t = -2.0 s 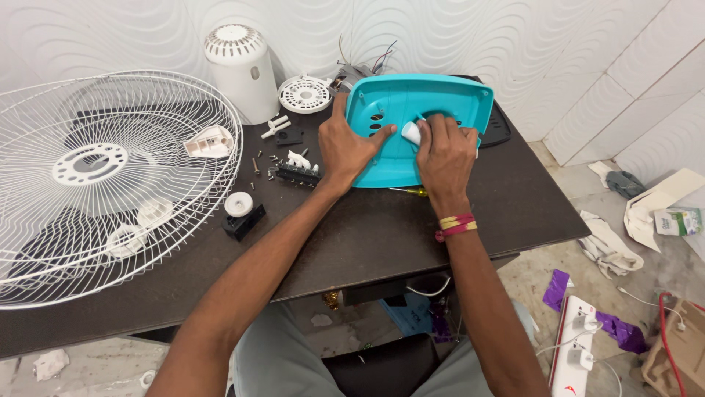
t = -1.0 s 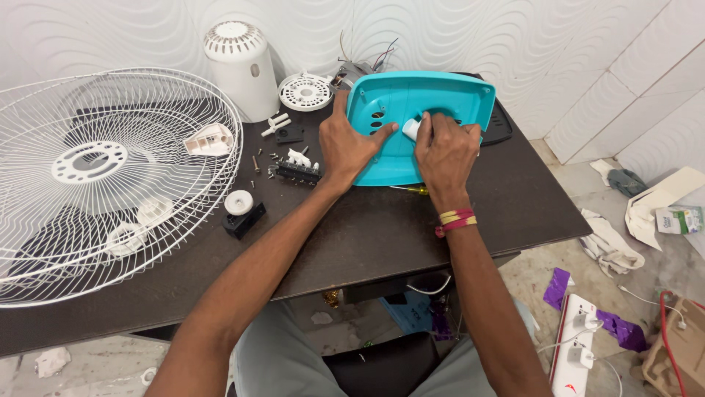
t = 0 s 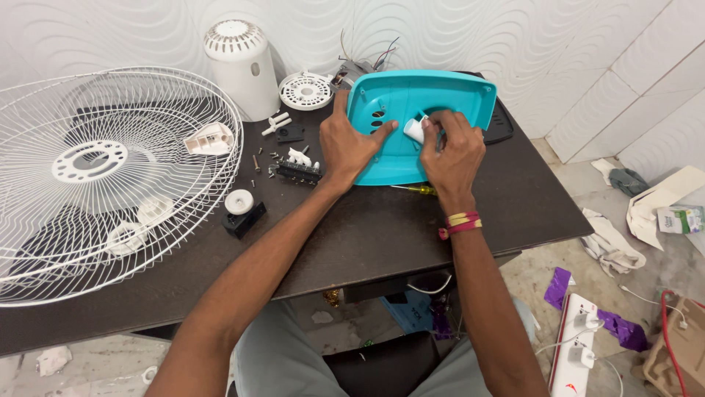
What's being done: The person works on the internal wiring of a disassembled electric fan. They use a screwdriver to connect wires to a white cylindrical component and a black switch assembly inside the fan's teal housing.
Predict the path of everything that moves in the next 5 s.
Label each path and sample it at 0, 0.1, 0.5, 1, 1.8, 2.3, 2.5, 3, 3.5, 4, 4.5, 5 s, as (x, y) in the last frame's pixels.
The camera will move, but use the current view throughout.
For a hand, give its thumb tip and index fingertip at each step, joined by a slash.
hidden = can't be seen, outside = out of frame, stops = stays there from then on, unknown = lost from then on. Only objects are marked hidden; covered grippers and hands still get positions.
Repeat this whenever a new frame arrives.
yellow screwdriver: (419, 189) (419, 189) (419, 189) (427, 191) (483, 146) (455, 158) (452, 157) (457, 154) (455, 149) (452, 151) (454, 145) (456, 143)
left hand: (399, 122)/(360, 99) (400, 122)/(360, 99) (394, 119)/(359, 97) (405, 132)/(346, 78) (403, 128)/(349, 82) stops
right hand: (427, 121)/(431, 125) (427, 121)/(431, 125) (435, 122)/(446, 121) (431, 200)/(430, 186) (477, 148)/(490, 138) (449, 154)/(459, 150) (446, 153)/(455, 148) (453, 144)/(460, 150) (453, 155)/(465, 148) (454, 144)/(460, 158) (457, 155)/(475, 137) (455, 155)/(466, 135)

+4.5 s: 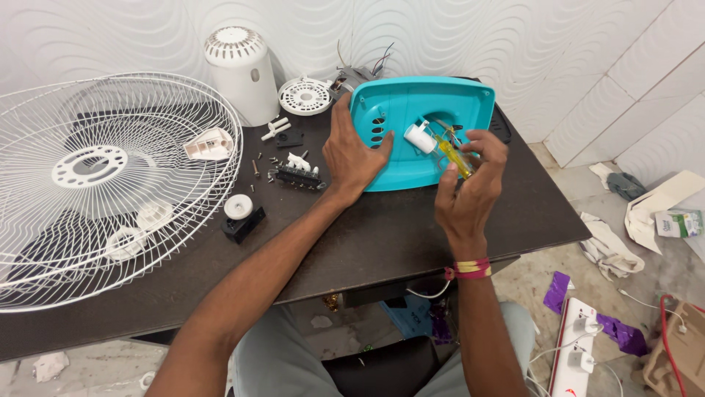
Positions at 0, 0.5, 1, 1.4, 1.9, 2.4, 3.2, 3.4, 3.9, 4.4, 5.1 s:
left hand: (390, 133)/(350, 91) (388, 133)/(350, 92) (388, 133)/(350, 92) (389, 134)/(350, 92) (389, 134)/(350, 92) (390, 134)/(352, 92) (388, 134)/(349, 92) (388, 133)/(348, 92) (388, 132)/(349, 92) (386, 132)/(347, 91) (377, 120)/(358, 98)
right hand: (454, 162)/(471, 144) (452, 161)/(463, 142) (455, 148)/(466, 122) (447, 149)/(450, 131) (458, 158)/(464, 127) (449, 161)/(475, 127) (459, 154)/(470, 131) (454, 153)/(461, 139) (459, 154)/(466, 142) (453, 147)/(472, 147) (468, 149)/(469, 133)

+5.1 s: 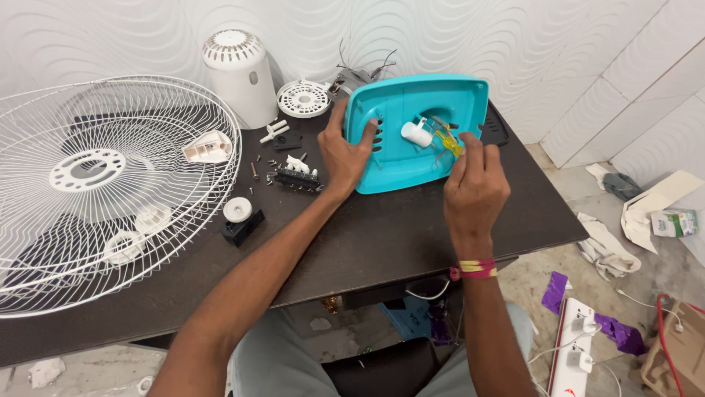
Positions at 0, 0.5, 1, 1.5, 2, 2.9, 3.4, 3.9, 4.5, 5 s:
yellow screwdriver: (451, 142) (451, 141) (450, 133) (447, 138) (445, 130) (446, 130) (440, 150) (386, 209) (392, 210) (392, 210)
bundle of coloured wires: (444, 129) (444, 129) (444, 129) (444, 129) (444, 129) (444, 129) (444, 129) (444, 129) (443, 146) (435, 148)
left hand: (374, 120)/(355, 99) (375, 126)/(373, 113) (376, 124)/(374, 112) (376, 124)/(375, 108) (379, 125)/(376, 108) (380, 126)/(377, 108) (379, 126)/(376, 109) (381, 126)/(376, 104) (380, 126)/(371, 104) (377, 123)/(369, 106)
right hand: (465, 148)/(465, 132) (455, 154)/(458, 139) (454, 137)/(466, 145) (443, 149)/(458, 143) (455, 146)/(458, 131) (452, 126)/(451, 153) (451, 145)/(440, 170) (390, 195)/(401, 193) (438, 158)/(449, 155) (437, 167)/(444, 166)

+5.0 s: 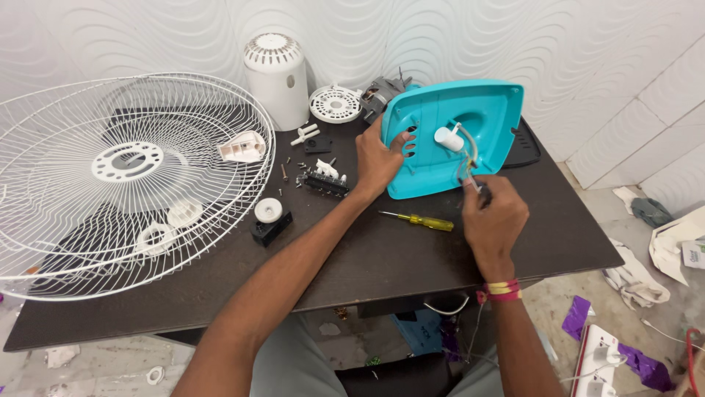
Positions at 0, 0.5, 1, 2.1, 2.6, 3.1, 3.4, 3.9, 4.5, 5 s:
black switch assembly with white buttons: (325, 184) (325, 184) (325, 184) (325, 184) (325, 184) (325, 184) (331, 184) (332, 184) (382, 137) (403, 161)
bundle of coloured wires: (470, 161) (470, 154) (457, 154) (455, 146) (455, 149) (452, 151) (454, 154) (454, 157) (460, 157) (452, 163)
left hand: (409, 133)/(402, 115) (410, 132)/(401, 112) (409, 132)/(401, 114) (415, 138)/(402, 110) (413, 135)/(417, 131) (358, 127)/(367, 112) (326, 197)/(329, 171) (318, 195)/(329, 171) (398, 146)/(387, 121) (383, 175)/(398, 149)
right hand: (468, 180)/(476, 179) (477, 170)/(488, 157) (444, 173)/(440, 158) (432, 142)/(434, 139) (433, 143)/(435, 142) (439, 144)/(434, 142) (432, 147)/(433, 145) (429, 151)/(433, 149) (429, 156)/(436, 157) (409, 170)/(415, 147)

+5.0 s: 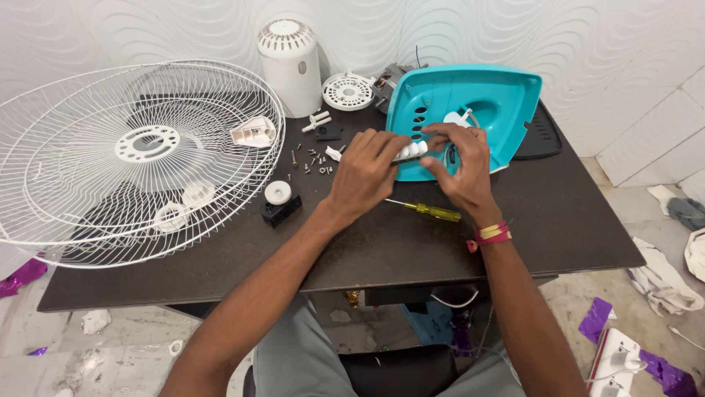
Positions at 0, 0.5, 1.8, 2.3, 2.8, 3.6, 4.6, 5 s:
bundle of coloured wires: (453, 152) (451, 155) (481, 133) stops
left hand: (392, 165)/(407, 139) (409, 169)/(406, 137) (404, 164)/(404, 123) (411, 165)/(406, 129) (407, 160)/(399, 130) (407, 161)/(408, 132) (407, 167)/(413, 129) (405, 162)/(407, 135)
right hand: (418, 161)/(425, 137) (430, 154)/(433, 137) (419, 161)/(432, 133) (413, 162)/(423, 137) (413, 165)/(418, 133) (403, 170)/(420, 138) (406, 164)/(424, 140) (404, 174)/(422, 137)

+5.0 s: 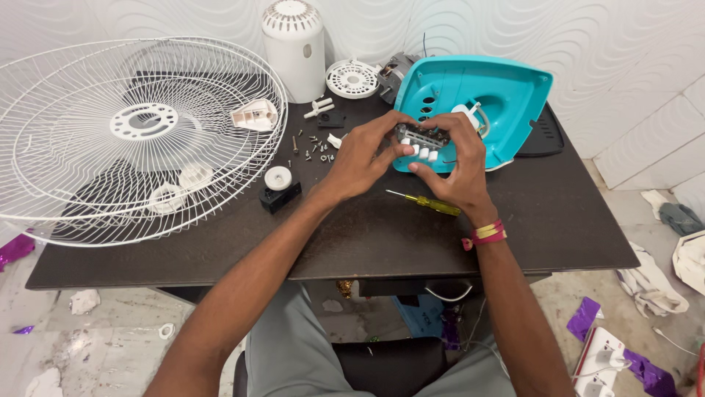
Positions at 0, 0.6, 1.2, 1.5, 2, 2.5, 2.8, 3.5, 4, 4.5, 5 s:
black switch assembly with white buttons: (420, 141) (427, 130) (424, 137) (414, 143) (413, 142) (401, 136) (412, 145) (410, 132) (421, 139) (424, 144) (413, 138)
bundle of coloured wires: (485, 124) (471, 146) (473, 137) (482, 119) (484, 121) (485, 127) (484, 131) (485, 129) (488, 129) (488, 128) (477, 132)
left hand: (409, 151)/(412, 123) (414, 142)/(407, 127) (421, 153)/(417, 129) (417, 149)/(424, 133) (416, 160)/(409, 121) (410, 149)/(405, 127) (409, 157)/(417, 140) (415, 144)/(411, 114) (425, 158)/(422, 120) (428, 163)/(424, 126) (418, 146)/(413, 121)
right hand: (407, 163)/(427, 126) (440, 132)/(451, 120) (448, 127)/(448, 127) (442, 132)/(444, 129) (429, 167)/(439, 153) (425, 146)/(430, 140) (414, 159)/(426, 129) (428, 152)/(427, 139) (432, 143)/(433, 141) (437, 146)/(436, 144) (464, 129)/(467, 122)

